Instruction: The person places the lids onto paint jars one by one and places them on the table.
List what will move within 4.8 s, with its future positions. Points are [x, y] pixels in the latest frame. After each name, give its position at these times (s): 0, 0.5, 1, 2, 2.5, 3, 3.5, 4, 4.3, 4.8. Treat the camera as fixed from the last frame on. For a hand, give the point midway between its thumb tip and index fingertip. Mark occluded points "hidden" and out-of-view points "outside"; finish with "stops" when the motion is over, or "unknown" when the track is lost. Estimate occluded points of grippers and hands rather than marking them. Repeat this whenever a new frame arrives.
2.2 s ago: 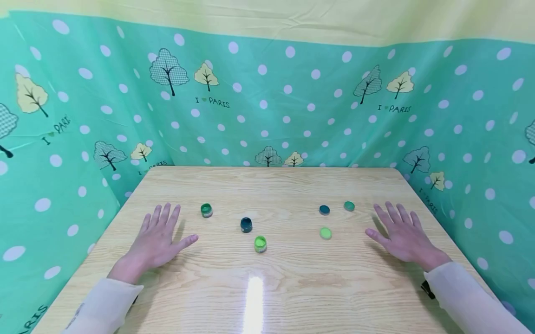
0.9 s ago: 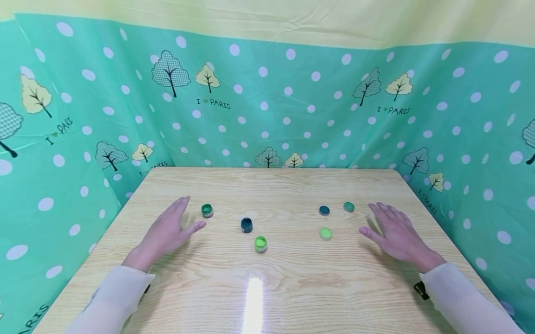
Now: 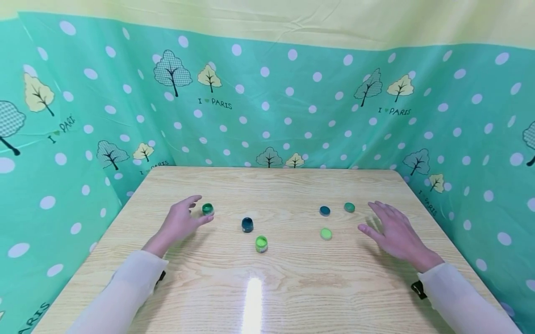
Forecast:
green paint jar: [207, 210] [207, 210] [207, 209] [209, 210] [210, 212] [215, 213] [218, 215] [220, 218] [223, 221] [228, 227]
left hand: [202, 206] [203, 207] [205, 209] [206, 212] [208, 214] [214, 216] [217, 218] [219, 222] [222, 225] [228, 231]

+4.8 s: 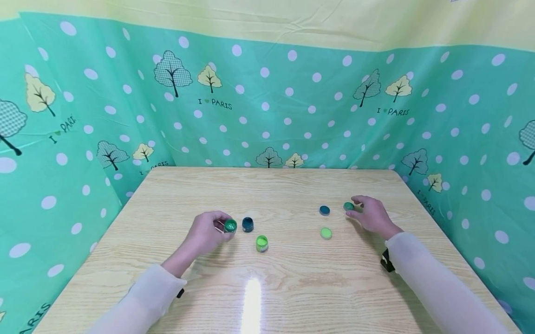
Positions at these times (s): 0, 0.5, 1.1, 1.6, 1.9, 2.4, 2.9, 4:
green paint jar: [229, 226] [234, 231] [239, 236] [242, 240] [245, 243] [248, 246] [249, 245] [259, 247]
green jar lid: [349, 206] [349, 206] [348, 207] [350, 208] [348, 210] [345, 212] [338, 215] [316, 225]
left hand: [229, 231] [233, 237] [238, 242] [241, 246] [244, 249] [246, 252] [248, 251] [257, 252]
right hand: [349, 206] [348, 206] [348, 209] [348, 209] [347, 211] [344, 214] [335, 217] [313, 229]

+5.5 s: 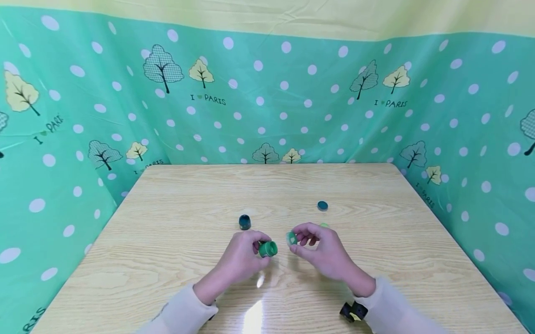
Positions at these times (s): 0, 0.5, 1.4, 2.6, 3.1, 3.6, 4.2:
green jar lid: [292, 238] [288, 240] [286, 241] [283, 245] stops
right hand: [288, 242] [284, 244] [283, 245] [280, 249] stops

